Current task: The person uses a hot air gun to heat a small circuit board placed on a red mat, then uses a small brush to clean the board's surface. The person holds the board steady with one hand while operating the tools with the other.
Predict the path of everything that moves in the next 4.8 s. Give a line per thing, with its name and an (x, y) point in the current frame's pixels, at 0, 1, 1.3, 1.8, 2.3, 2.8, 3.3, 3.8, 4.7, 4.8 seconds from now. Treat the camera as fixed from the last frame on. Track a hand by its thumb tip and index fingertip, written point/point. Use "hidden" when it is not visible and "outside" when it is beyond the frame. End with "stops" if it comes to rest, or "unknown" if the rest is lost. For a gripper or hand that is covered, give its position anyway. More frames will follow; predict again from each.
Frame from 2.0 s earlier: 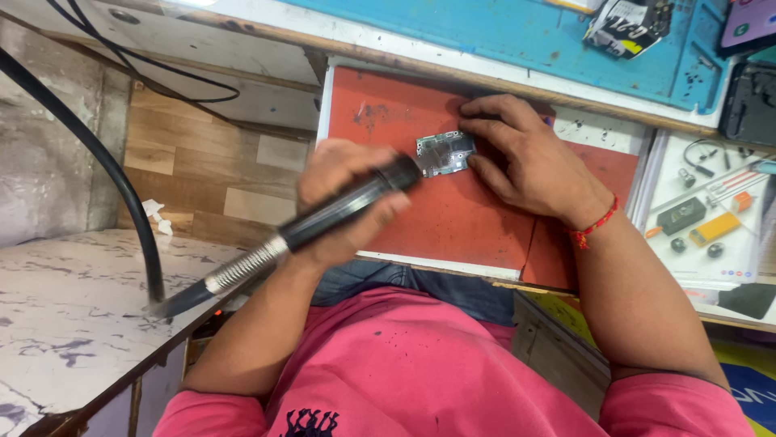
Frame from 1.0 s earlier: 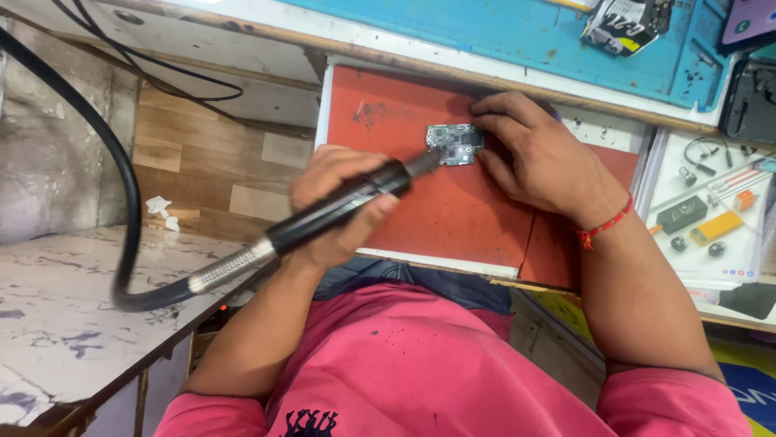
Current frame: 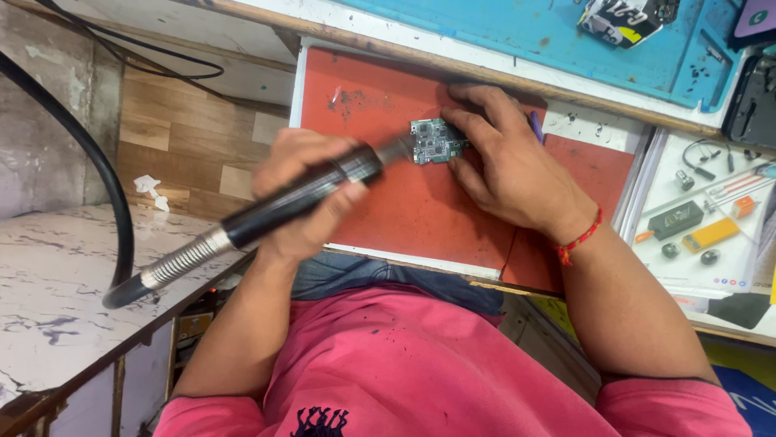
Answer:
black hot air gun: (298, 198) (317, 208) (304, 192) (320, 208) (314, 196) (307, 184) (311, 188) (315, 195) (312, 206) (302, 187)
left hand: (363, 188)/(349, 153) (376, 207)/(359, 163) (367, 178)/(344, 138) (385, 215)/(371, 167) (380, 192)/(361, 149) (373, 172)/(351, 129) (379, 182)/(361, 141) (381, 185)/(363, 144) (379, 212)/(367, 167) (366, 177)/(345, 140)
right hand: (454, 167)/(443, 112) (458, 169)/(438, 120) (457, 170)/(441, 116) (459, 157)/(445, 114) (459, 156)/(450, 120) (460, 154)/(450, 116) (458, 156)/(448, 122) (460, 157)/(448, 123) (465, 153)/(455, 125) (466, 157)/(455, 123)

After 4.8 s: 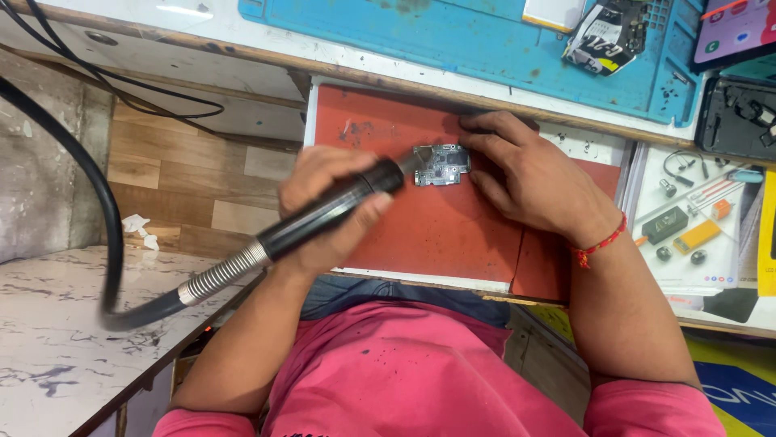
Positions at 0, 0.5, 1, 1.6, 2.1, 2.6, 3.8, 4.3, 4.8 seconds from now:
black hot air gun: (327, 210) (321, 206) (335, 209) (305, 216) (301, 212) (323, 230) (343, 241) (337, 226) (331, 216)
left hand: (388, 198)/(366, 164) (375, 192)/(359, 161) (397, 205)/(385, 172) (356, 194)/(345, 169) (352, 190)/(344, 164) (390, 226)/(375, 187) (403, 236)/(387, 199) (399, 217)/(376, 178) (398, 214)/(374, 173)
right hand: (475, 176)/(463, 144) (478, 176)/(462, 139) (470, 182)/(456, 129) (464, 192)/(447, 142) (464, 188)/(444, 143) (467, 196)/(442, 156) (466, 178)/(448, 141) (468, 178)/(451, 143) (470, 178)/(453, 146)

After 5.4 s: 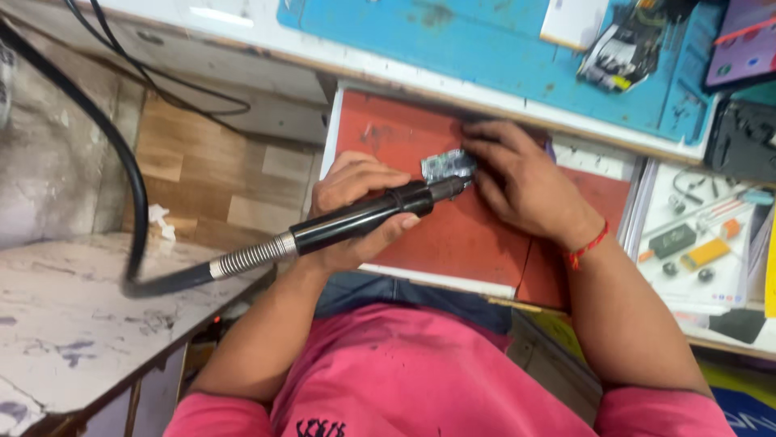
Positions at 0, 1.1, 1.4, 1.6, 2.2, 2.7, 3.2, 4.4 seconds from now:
black hot air gun: (359, 218) (349, 231) (334, 219) (340, 225) (351, 234) (358, 235) (364, 230) (349, 237)
left hand: (415, 223)/(402, 184) (404, 231)/(391, 193) (384, 209)/(366, 178) (394, 221)/(380, 187) (408, 235)/(396, 194) (413, 235)/(398, 194) (419, 234)/(400, 188) (405, 227)/(390, 193)
right hand: (479, 180)/(463, 142) (466, 192)/(457, 146) (468, 193)/(459, 149) (469, 194)/(458, 150) (472, 201)/(458, 158) (474, 186)/(459, 149) (474, 186)/(462, 153) (476, 183)/(465, 153)

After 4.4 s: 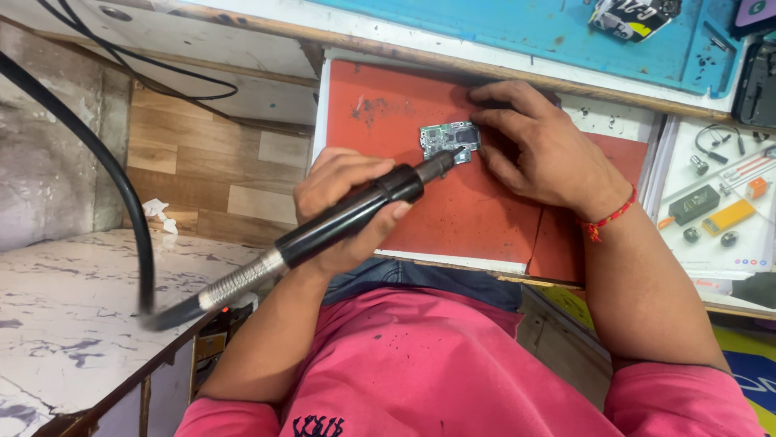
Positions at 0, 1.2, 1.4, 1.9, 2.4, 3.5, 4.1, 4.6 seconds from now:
black hot air gun: (347, 217) (333, 201) (334, 201) (346, 208) (326, 206) (353, 218) (356, 203) (351, 210)
small green circuit board: (450, 142) (461, 141) (460, 143) (472, 146) (472, 146) (463, 135) stops
left hand: (408, 203)/(390, 166) (387, 184)/(366, 151) (397, 197)/(377, 159) (404, 200)/(385, 164) (396, 192)/(378, 159) (416, 212)/(393, 163) (423, 206)/(399, 158) (407, 197)/(381, 155)
right hand: (487, 149)/(473, 115) (487, 163)/(470, 115) (491, 164)/(468, 118) (520, 220)/(520, 198) outside (493, 147)/(497, 115) (493, 145)/(491, 113) (493, 140)/(489, 110)

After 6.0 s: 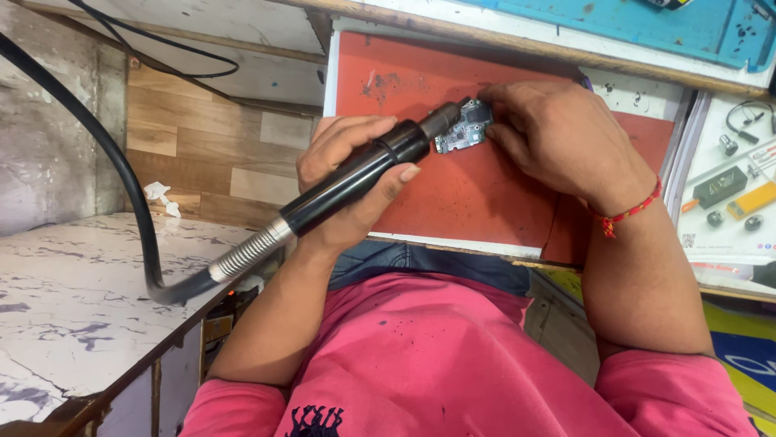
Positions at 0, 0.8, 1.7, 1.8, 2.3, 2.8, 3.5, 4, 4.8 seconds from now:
black hot air gun: (352, 180) (367, 186) (347, 195) (322, 183) (335, 192) (345, 203) (347, 200) (347, 200) (341, 182)
left hand: (421, 174)/(395, 127) (427, 180)/(402, 134) (404, 184)/(383, 144) (395, 183)/(375, 144) (395, 180)/(374, 137) (402, 190)/(382, 148) (404, 186)/(383, 143) (410, 193)/(389, 147) (415, 193)/(394, 141)
right hand: (495, 130)/(486, 97) (496, 128)/(488, 95) (496, 135)/(486, 88) (492, 139)/(482, 90) (502, 142)/(478, 95) (501, 142)/(477, 97) (498, 138)/(473, 95) (490, 147)/(471, 98) (488, 142)/(478, 102)

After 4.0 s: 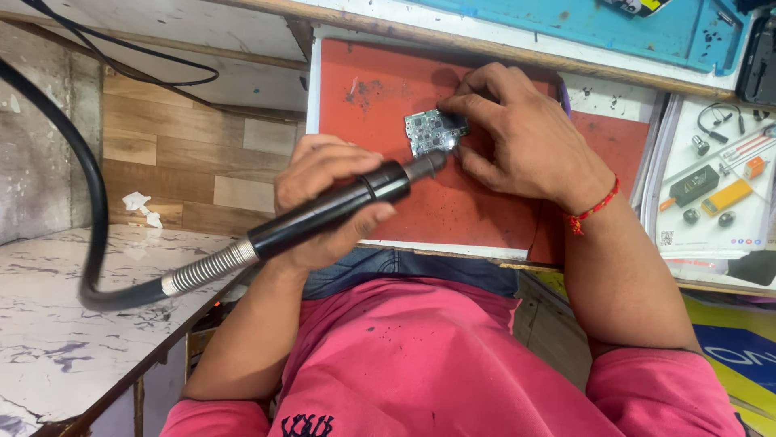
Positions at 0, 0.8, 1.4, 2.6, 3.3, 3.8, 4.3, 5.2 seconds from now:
black hot air gun: (327, 211) (320, 193) (336, 203) (309, 193) (322, 208) (314, 204) (316, 199) (322, 199)
small green circuit board: (435, 131) (432, 137) (429, 137) (446, 125) stops
left hand: (389, 202)/(367, 157) (395, 202)/(372, 150) (397, 201)/(372, 152) (379, 183)/(350, 139) (377, 190)/(353, 149) (380, 192)/(355, 152) (383, 190)/(355, 148) (388, 192)/(361, 146)
right hand: (468, 153)/(448, 105) (467, 148)/(454, 109) (466, 141)/(454, 108) (468, 149)/(459, 103) (471, 149)/(461, 103) (470, 145)/(463, 97) stops

